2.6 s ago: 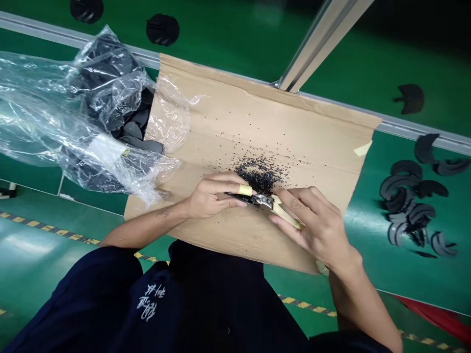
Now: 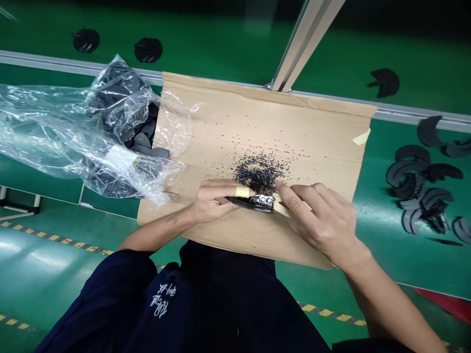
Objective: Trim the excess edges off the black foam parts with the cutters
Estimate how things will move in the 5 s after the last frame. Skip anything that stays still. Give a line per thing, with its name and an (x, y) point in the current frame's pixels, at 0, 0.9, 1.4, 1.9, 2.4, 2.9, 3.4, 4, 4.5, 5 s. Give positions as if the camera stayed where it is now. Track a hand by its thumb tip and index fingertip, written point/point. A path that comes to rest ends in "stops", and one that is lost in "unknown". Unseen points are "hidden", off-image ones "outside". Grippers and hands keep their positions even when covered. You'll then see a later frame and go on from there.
cutters with yellow handles: (275, 204) (313, 204) (321, 204) stops
round black foam assembly: (249, 204) (226, 60) (191, 51) stops
black foam crescent part: (386, 81) (386, 81) (407, 68) (347, 125) (281, 186) (271, 187) (272, 188) (261, 190) (261, 197) (262, 199)
black foam disc: hidden hidden hidden (163, 142) (249, 163) (262, 182) (263, 184) hidden hidden hidden
left hand: (248, 203)/(258, 193) (220, 66)/(223, 61) (177, 107)/(179, 104) (161, 148)/(163, 148) (239, 162)/(233, 146) (260, 179)/(261, 166) (263, 185)/(264, 164) (264, 197)/(271, 176) (261, 199)/(272, 187) (257, 195)/(269, 193)
right hand: (283, 197)/(272, 184) (302, 208)/(312, 187) (392, 86)/(385, 81) unknown

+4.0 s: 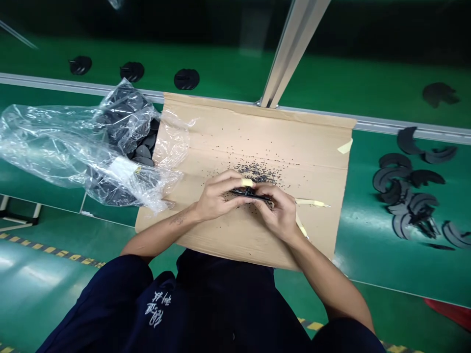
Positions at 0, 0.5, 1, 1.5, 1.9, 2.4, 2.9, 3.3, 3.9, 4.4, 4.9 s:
cutters with yellow handles: (303, 210) (303, 210) (303, 210) (303, 210) (303, 210) (297, 207) (273, 201) (275, 198) (272, 200) (288, 202) (275, 205)
black foam crescent part: (250, 195) (250, 202) (250, 204) (243, 211) (242, 192) (243, 194) (235, 194) (238, 194) (246, 194) (249, 200) (248, 205)
left hand: (254, 201)/(259, 182) (251, 204)/(259, 192) (246, 200)/(257, 198) (250, 208)/(250, 205) (251, 196)/(253, 185) (254, 201)/(256, 189) (248, 201)/(252, 190) (249, 202)/(252, 188) (248, 194)/(247, 183) (241, 195)/(254, 191) (243, 200)/(255, 194)
right hand: (252, 197)/(253, 196) (250, 200)/(250, 199) (249, 208)/(253, 203) (255, 206)/(255, 202) (261, 198)/(262, 190) (291, 214)/(291, 192) (266, 209)/(264, 186) (268, 204)/(264, 187) (258, 199)/(261, 186) (281, 201)/(272, 186) (273, 202)/(268, 188)

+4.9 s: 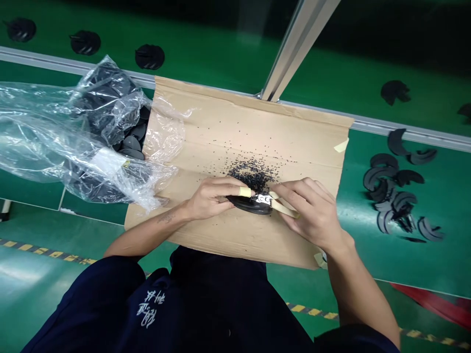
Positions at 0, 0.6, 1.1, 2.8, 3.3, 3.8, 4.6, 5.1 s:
cutters with yellow handles: (275, 203) (279, 202) (298, 201) (306, 209) stops
black foam crescent part: (249, 204) (253, 207) (261, 208) (177, 51) stops
black foam crescent part: (394, 91) (394, 91) (394, 91) hidden hidden (258, 198) (252, 197) (255, 192)
black foam disc: hidden hidden hidden (141, 121) (155, 143) (240, 184) (245, 193) (248, 190)
left hand: (243, 198)/(256, 192) (248, 205)/(256, 196) (248, 206)/(258, 196) (130, 137)/(142, 127) (137, 136)/(143, 136) (236, 171)/(237, 179) (243, 176)/(247, 170) (249, 186)/(251, 173)
right hand: (272, 200)/(269, 186) (278, 195)/(273, 189) (293, 200)/(294, 187) unknown

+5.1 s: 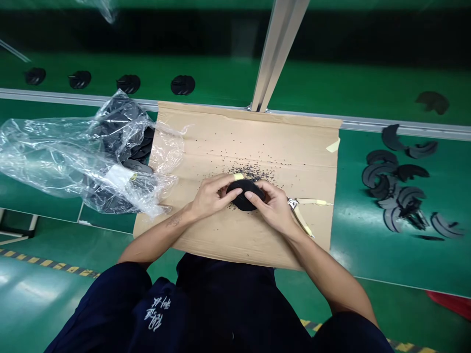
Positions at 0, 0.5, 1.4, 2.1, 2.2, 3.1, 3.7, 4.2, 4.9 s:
cutters with yellow handles: (300, 209) (300, 209) (300, 209) (300, 209) (300, 209) (297, 210) (265, 198) (264, 199) (269, 196)
black foam crescent part: (246, 194) (236, 196) (231, 199) (223, 208) (224, 208) (230, 202) (226, 194) (224, 190) (225, 190)
left hand: (242, 189)/(244, 177) (243, 203)/(247, 182) (239, 204)/(245, 190) (238, 207)/(240, 204) (238, 207)/(241, 205) (240, 198)/(239, 183) (241, 199)/(245, 189) (240, 202)/(244, 189) (242, 203)/(245, 189)
right hand: (244, 192)/(247, 192) (246, 197)/(241, 194) (243, 201)/(240, 200) (240, 208)/(238, 196) (241, 208)/(239, 199) (289, 217)/(298, 191) (264, 205)/(260, 184) (263, 209)/(260, 187) (265, 203)/(261, 185)

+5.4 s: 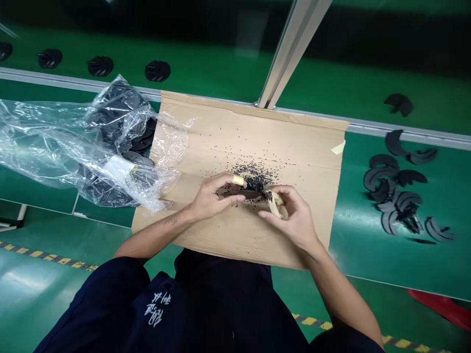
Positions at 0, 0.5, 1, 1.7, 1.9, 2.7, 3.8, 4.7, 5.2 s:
cutters with yellow handles: (273, 202) (272, 210) (277, 199) (270, 201) (270, 203) (308, 214) (302, 207) stops
black foam crescent part: (241, 193) (247, 197) (250, 197) (250, 203) (250, 202) (225, 83) (184, 76) stops
black foam crescent part: (399, 103) (399, 103) (399, 103) (399, 103) (399, 103) (399, 103) (459, 123) (247, 201) (250, 197)
black foam disc: hidden hidden hidden hidden hidden hidden (148, 126) (241, 196) (245, 196)
left hand: (247, 197)/(246, 185) (236, 190)/(255, 187) (242, 194)/(254, 189) (244, 202)/(256, 196) (244, 201)/(255, 195) (223, 86)/(225, 82) (138, 139)/(148, 137) (242, 187)/(252, 176) (240, 187)/(255, 178)
right hand: (262, 207)/(270, 191) (263, 213)/(260, 196) (274, 201)/(268, 185) (275, 201)/(268, 189) (274, 203)/(269, 192) (295, 217)/(301, 200) outside/(399, 127) (243, 200)/(242, 193) (245, 196)/(247, 199)

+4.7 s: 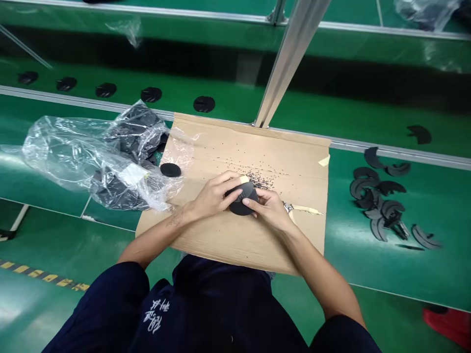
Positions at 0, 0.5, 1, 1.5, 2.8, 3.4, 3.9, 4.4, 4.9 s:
cutters with yellow handles: (294, 211) (294, 211) (294, 211) (294, 211) (294, 211) (290, 212) (268, 206) (262, 204) (266, 202)
black foam crescent part: (246, 199) (245, 202) (243, 203) (243, 199) (240, 203) (234, 197) (234, 201) (233, 203) (238, 202)
left hand: (241, 190)/(250, 181) (239, 191)/(252, 182) (241, 195)/(252, 188) (244, 196)/(248, 177) (245, 207)/(247, 194) (241, 194)/(239, 187) (246, 207)/(247, 194) (244, 205)/(245, 196) (247, 201)/(250, 191)
right hand: (242, 200)/(241, 197) (244, 198)/(245, 202) (243, 198)/(245, 206) (246, 195)/(240, 198) (242, 204)/(235, 199) (284, 222)/(293, 198) (264, 215)/(261, 194) (260, 212)/(255, 192) (262, 208)/(264, 191)

